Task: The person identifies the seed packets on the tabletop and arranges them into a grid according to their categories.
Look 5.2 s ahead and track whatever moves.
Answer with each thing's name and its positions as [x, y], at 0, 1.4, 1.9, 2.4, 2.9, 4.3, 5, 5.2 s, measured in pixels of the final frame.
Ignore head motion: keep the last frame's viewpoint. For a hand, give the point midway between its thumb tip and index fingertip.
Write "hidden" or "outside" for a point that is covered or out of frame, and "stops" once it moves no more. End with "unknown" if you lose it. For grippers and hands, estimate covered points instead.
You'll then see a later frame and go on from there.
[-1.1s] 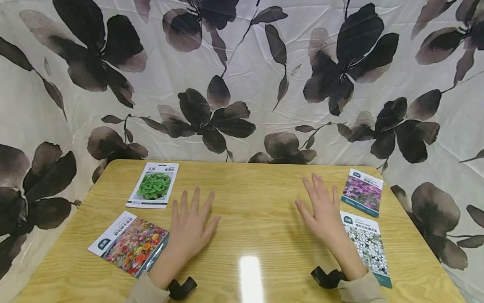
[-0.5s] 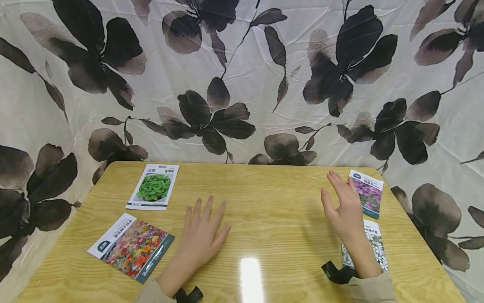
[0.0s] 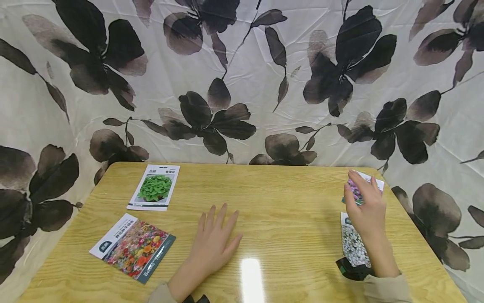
right hand: [339, 179] [359, 211] [356, 216] [352, 219] [349, 220] [348, 228] stops

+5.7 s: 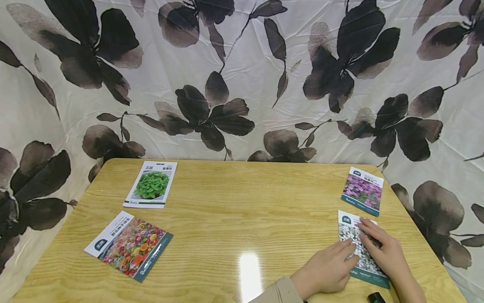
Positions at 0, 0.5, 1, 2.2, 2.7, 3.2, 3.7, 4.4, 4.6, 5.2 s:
white flower seed packet: [362, 247] [361, 248] [358, 247] [352, 246] [350, 247] [346, 247] [341, 246] [338, 246] stops
right hand: [349, 227] [348, 227] [345, 227] [340, 227] [337, 227] [335, 228] [331, 228] [327, 228] unknown

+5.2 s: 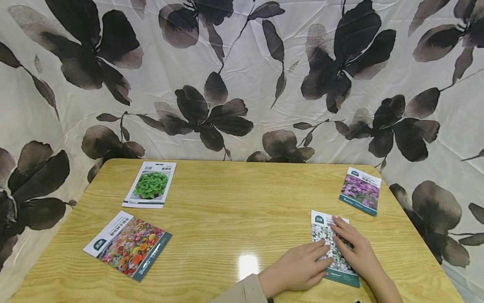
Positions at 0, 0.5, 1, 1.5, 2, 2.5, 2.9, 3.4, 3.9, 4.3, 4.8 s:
white flower seed packet: [333, 247] [332, 246] [327, 246] [321, 245] [317, 244] [311, 241] [308, 239] [304, 238] [298, 235] [294, 232] [287, 228]
right hand: [323, 228] [322, 228] [318, 228] [312, 228] [307, 227] [302, 224] [299, 223] [296, 222] [289, 218] [285, 216] [277, 212]

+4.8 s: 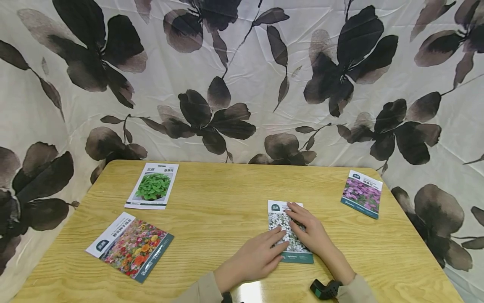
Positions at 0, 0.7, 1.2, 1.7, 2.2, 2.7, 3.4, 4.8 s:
white flower seed packet: [289, 231] [279, 225] [277, 222] [274, 218] [271, 214] [266, 209] [263, 207] [256, 203]
left hand: [278, 248] [269, 241] [267, 237] [264, 233] [261, 229] [256, 223] [252, 220] [245, 215]
right hand: [279, 215] [271, 209] [268, 207] [265, 204] [262, 200] unknown

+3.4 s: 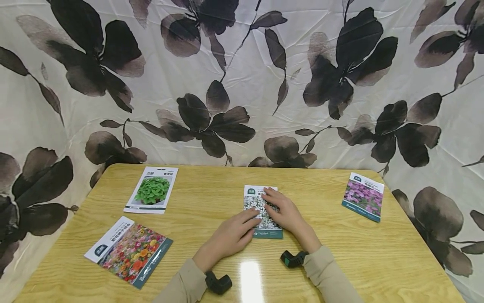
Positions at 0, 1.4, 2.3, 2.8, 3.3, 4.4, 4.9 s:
white flower seed packet: [262, 210] [255, 206] [250, 203] [248, 199] stops
left hand: [251, 224] [245, 218] [241, 214] [238, 211] stops
right hand: [255, 200] [249, 199] [244, 197] [242, 194] stops

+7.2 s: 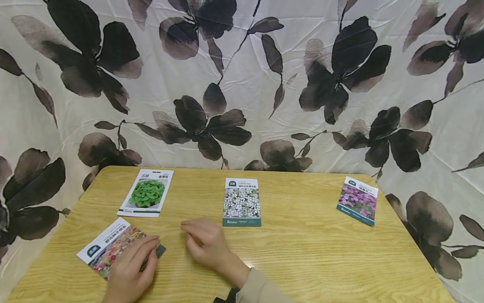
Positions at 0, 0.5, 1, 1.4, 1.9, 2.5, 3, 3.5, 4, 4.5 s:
multicolored flower seed packet: [122, 252] [122, 252] [121, 254] [121, 255] [123, 255] [126, 256] [126, 256] [128, 256] [131, 258] [136, 260]
left hand: [152, 244] [109, 239] [111, 240] [114, 240] [117, 241] [122, 242] [123, 242] [124, 240] [130, 240] [135, 241]
right hand: [179, 229] [157, 242] [143, 251] [143, 254] [143, 255] [141, 260] [140, 263] [140, 263] [143, 265] [148, 267]

